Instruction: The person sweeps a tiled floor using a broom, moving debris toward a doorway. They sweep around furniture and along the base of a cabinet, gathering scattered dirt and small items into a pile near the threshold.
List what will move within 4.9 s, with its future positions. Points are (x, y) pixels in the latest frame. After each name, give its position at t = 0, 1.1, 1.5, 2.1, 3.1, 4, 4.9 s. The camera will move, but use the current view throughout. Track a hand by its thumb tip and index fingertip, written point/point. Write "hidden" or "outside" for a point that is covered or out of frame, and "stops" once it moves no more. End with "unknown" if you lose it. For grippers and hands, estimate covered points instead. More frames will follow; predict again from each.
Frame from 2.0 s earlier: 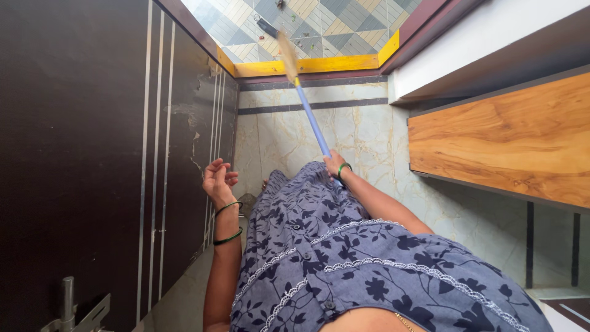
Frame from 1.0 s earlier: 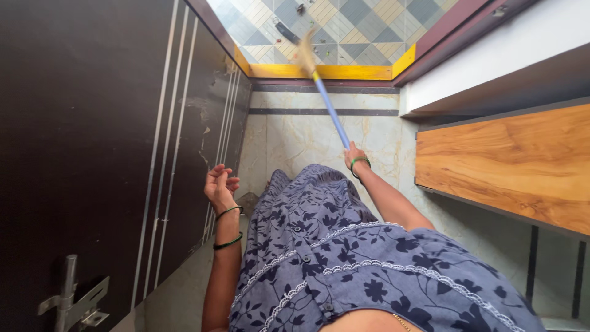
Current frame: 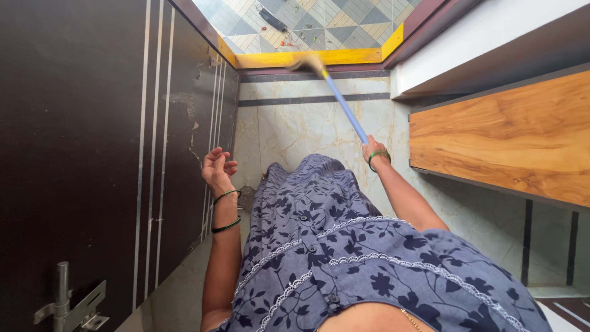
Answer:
grass broom with blue handle: (337, 94) (388, 147) (370, 205) (382, 175) (370, 122) (336, 111) (293, 155)
left hand: (220, 156)/(220, 150) (232, 136)/(232, 131) (217, 132)/(217, 126) (193, 139)/(193, 134) (224, 139)/(224, 133) (241, 136)/(241, 130) (223, 158)/(223, 151)
right hand: (361, 144)/(366, 137) (417, 224)/(424, 220) (364, 244)/(364, 250) (364, 210)/(365, 215) (381, 167)/(386, 164) (365, 162)/(369, 156) (345, 172)/(344, 168)

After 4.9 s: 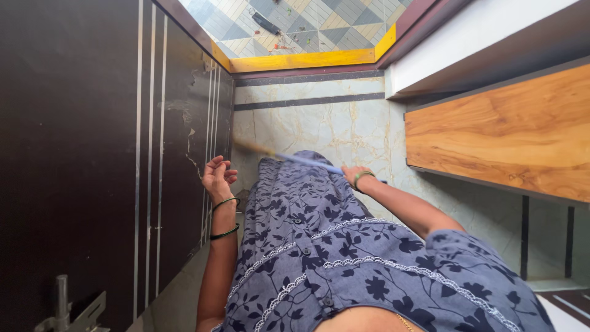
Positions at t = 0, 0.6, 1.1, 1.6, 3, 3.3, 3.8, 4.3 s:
grass broom with blue handle: (291, 159) (280, 79) (270, 93) (270, 110) (311, 141) (331, 68) (325, 80) (361, 95)
left hand: (222, 165)/(221, 158) (203, 197)/(201, 192) (207, 177)/(206, 172) (211, 174)/(209, 169) (218, 171)/(217, 165) (226, 170)/(224, 164) (222, 165)/(221, 160) (217, 163)/(217, 158)
right hand: (343, 175)/(342, 170) (316, 135)/(321, 127) (307, 150)/(311, 142) (313, 151)/(316, 146) (362, 149)/(360, 146) (367, 136)/(374, 124) (366, 155)/(372, 144) (370, 157)/(373, 158)

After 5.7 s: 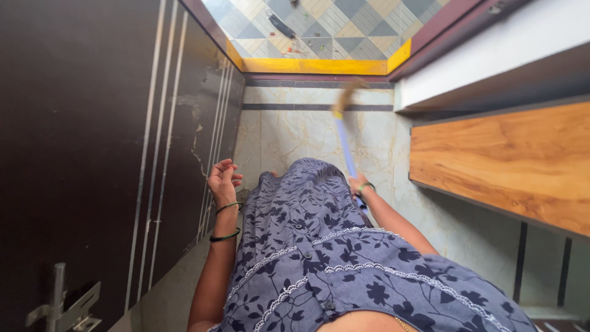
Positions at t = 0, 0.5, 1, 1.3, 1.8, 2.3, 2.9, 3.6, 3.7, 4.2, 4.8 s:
grass broom with blue handle: (342, 132) (323, 136) (369, 128) (363, 102) (297, 92) (294, 176) (278, 114) (282, 97) (277, 94) (263, 113) (336, 113)
left hand: (230, 166)/(230, 162) (230, 162)/(231, 158) (238, 152)/(239, 147) (235, 153)/(236, 148) (248, 155)/(248, 149) (244, 181)/(243, 177) (229, 201)/(227, 196) (194, 147)/(195, 143) (192, 144)/(193, 140) (204, 140)/(205, 136) (238, 148)/(238, 144)
right hand: (346, 173)/(348, 176) (358, 171)/(363, 169) (373, 168)/(377, 166) (370, 176)/(379, 169) (349, 166)/(352, 155) (333, 174)/(328, 172) (319, 142)/(319, 136) (302, 148)/(307, 138) (301, 156)/(305, 145) (294, 158)/(293, 152) (360, 160)/(362, 152)

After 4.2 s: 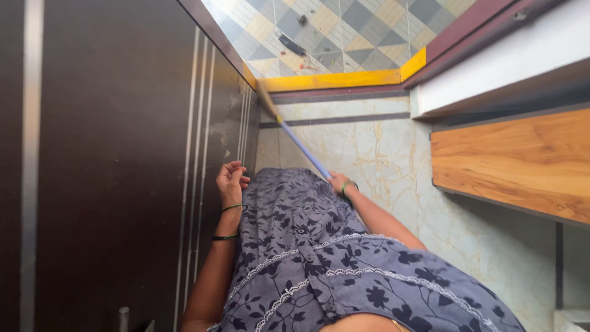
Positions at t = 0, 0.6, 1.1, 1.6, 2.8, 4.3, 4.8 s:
grass broom with blue handle: (289, 133) (362, 127) (344, 130) (376, 93) (331, 97) (526, 98) (541, 95)
left hand: (240, 167)/(240, 163) (274, 172)/(273, 168) (313, 152)/(312, 148) (298, 123)/(299, 120) (293, 48)/(295, 46) (340, 22)/(339, 22) (355, 16)/(354, 14)
right hand: (324, 175)/(321, 169) (390, 173)/(391, 163) (372, 183)/(371, 171) (393, 171)/(400, 158) (333, 171)/(337, 171) (481, 113)/(479, 115) (518, 97)/(516, 100)

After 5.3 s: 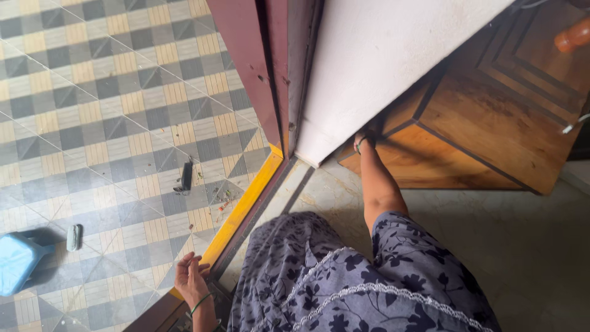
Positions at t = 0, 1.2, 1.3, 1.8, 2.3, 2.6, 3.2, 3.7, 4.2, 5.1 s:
grass broom with blue handle: hidden (331, 236) (312, 245) (288, 242) (301, 244) (340, 248) (394, 139) (362, 175) (370, 170) (391, 152)
left hand: (193, 258)/(192, 255) (167, 239)/(171, 234) (165, 241)/(168, 237) (153, 251)/(156, 245) (184, 241)/(188, 234) (229, 237)/(230, 232) (227, 255)/(228, 249) (233, 241)/(235, 235) (356, 222)/(350, 209) (392, 235)/(389, 238)
right hand: (357, 129)/(355, 130) (333, 306)/(341, 296) (313, 299)/(318, 292) (300, 304)/(307, 290) outside (332, 313)/(331, 324) (345, 250)/(343, 256) (335, 283)/(336, 288) (347, 329)/(352, 325) (370, 314)/(376, 306)

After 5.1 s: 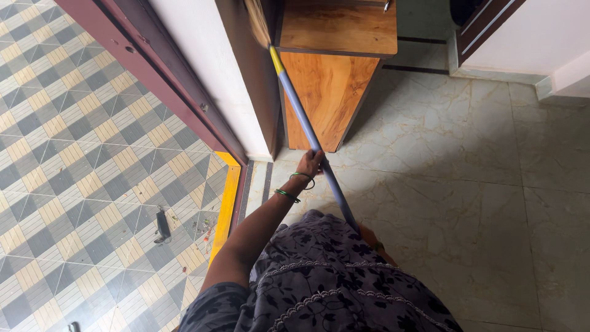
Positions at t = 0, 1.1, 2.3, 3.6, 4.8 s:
grass broom with blue handle: (287, 88) (303, 186) (268, 126) (274, 105) (308, 199)
left hand: (322, 149)/(324, 156) (291, 173)/(291, 170) (223, 153)/(227, 152) (194, 153)/(197, 154) (199, 214)/(201, 211)
right hand: (344, 228)/(348, 221) (341, 222)/(349, 226) (274, 176)/(275, 177) (274, 104)/(271, 109) (355, 252)/(362, 245)

